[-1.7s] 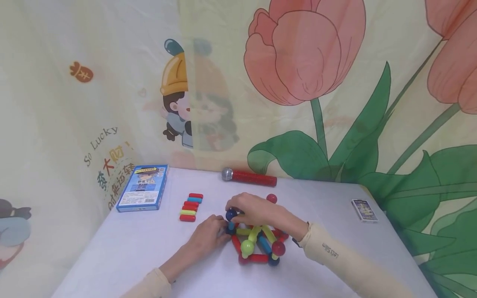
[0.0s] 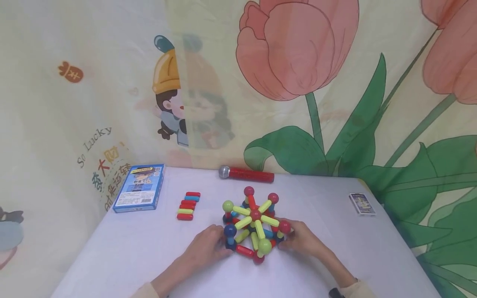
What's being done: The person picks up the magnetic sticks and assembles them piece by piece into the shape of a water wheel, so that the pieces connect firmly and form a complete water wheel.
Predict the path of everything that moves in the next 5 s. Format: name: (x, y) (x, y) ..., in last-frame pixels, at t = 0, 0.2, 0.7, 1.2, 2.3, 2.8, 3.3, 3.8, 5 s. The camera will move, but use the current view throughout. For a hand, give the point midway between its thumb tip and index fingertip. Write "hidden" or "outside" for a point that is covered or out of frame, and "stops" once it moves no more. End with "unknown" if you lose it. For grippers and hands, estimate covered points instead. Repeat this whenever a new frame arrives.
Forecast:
red magnetic stick: (185, 217) (185, 217) (189, 220) (224, 217) (230, 218) (234, 209) (236, 203) stops
yellow-green magnetic stick: (186, 211) (186, 211) (186, 211) (186, 211) (186, 211) (186, 211) (186, 211) (191, 216) (228, 226)
left hand: (229, 248) (215, 238) (189, 224) (223, 215) (223, 237) (227, 238) (207, 221) (189, 220) (229, 247)
right hand: (275, 234) (275, 236) (275, 237) (276, 237) (275, 239) (272, 256) (279, 251) (279, 236) (276, 238)

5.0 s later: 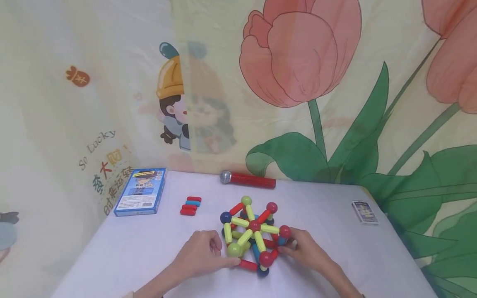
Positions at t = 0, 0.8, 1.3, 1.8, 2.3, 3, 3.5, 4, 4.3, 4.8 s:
red magnetic stick: (236, 209) (236, 209) (236, 209) (239, 208) (257, 206) (257, 206) (257, 206) (257, 207) (266, 208) (276, 215)
yellow-green magnetic stick: (228, 233) (228, 233) (228, 233) (225, 229) (234, 214) (234, 213) (234, 213) (234, 213) (241, 208) (254, 204)
red magnetic stick: (188, 213) (188, 213) (193, 214) (214, 266) (218, 246) (228, 239) (229, 238) (229, 238) (228, 228) (233, 213)
left hand: (229, 254) (230, 253) (190, 219) (218, 260) (219, 243) (228, 236) (228, 236) (234, 267) (230, 261) (214, 232)
right hand: (277, 245) (277, 247) (277, 249) (271, 260) (263, 274) (262, 275) (263, 276) (278, 249) (278, 256) (282, 257)

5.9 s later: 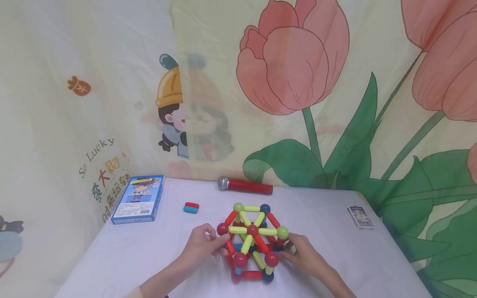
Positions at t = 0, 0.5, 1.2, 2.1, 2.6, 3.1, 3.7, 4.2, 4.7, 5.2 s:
red magnetic stick: (274, 220) (274, 220) (274, 220) (275, 230) (276, 233) (274, 240) stops
yellow-green magnetic stick: (252, 209) (252, 209) (252, 209) (257, 214) (257, 214) (259, 219) (269, 216) stops
red magnetic stick: (231, 218) (231, 218) (231, 218) (234, 217) (233, 218) (234, 216) (247, 206) stops
red magnetic stick: (229, 244) (230, 243) (228, 241) (225, 241) (224, 241) (220, 236) (227, 216) stops
blue magnetic stick: (191, 210) (191, 210) (191, 210) (194, 208) (196, 206) (206, 220) (221, 241) (228, 242) stops
left hand: (222, 239) (227, 251) (235, 264) (188, 217) (191, 210) unknown
right hand: (278, 250) (277, 251) (277, 252) (272, 263) (271, 265) (264, 274) (258, 270) (259, 270) (259, 271) (278, 243)

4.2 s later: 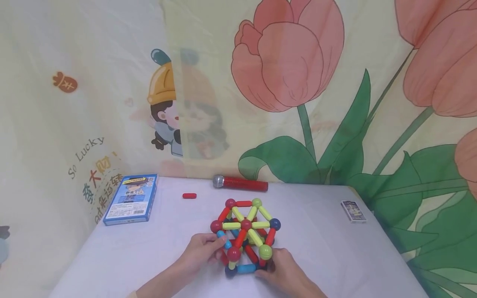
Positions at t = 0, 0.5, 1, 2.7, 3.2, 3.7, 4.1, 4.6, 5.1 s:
red magnetic stick: (271, 237) (271, 237) (271, 237) (260, 250) (259, 250) (253, 253) stops
yellow-green magnetic stick: (265, 213) (265, 213) (265, 213) (273, 229) (273, 230) (270, 234) stops
red magnetic stick: (244, 204) (244, 204) (244, 204) (261, 208) stops
red magnetic stick: (224, 214) (224, 214) (224, 214) (237, 204) stops
blue magnetic stick: (224, 240) (225, 240) (223, 239) (223, 222) stops
red magnetic stick: (189, 195) (189, 195) hidden hidden hidden (198, 242) (200, 243) (220, 250) (226, 246)
left hand: (226, 242) (216, 235) (196, 203) (213, 246) (216, 253) (207, 244) (208, 242) (219, 243) (222, 242)
right hand: (256, 266) (256, 268) (275, 239) (266, 260) (264, 260) (265, 260) (262, 263) stops

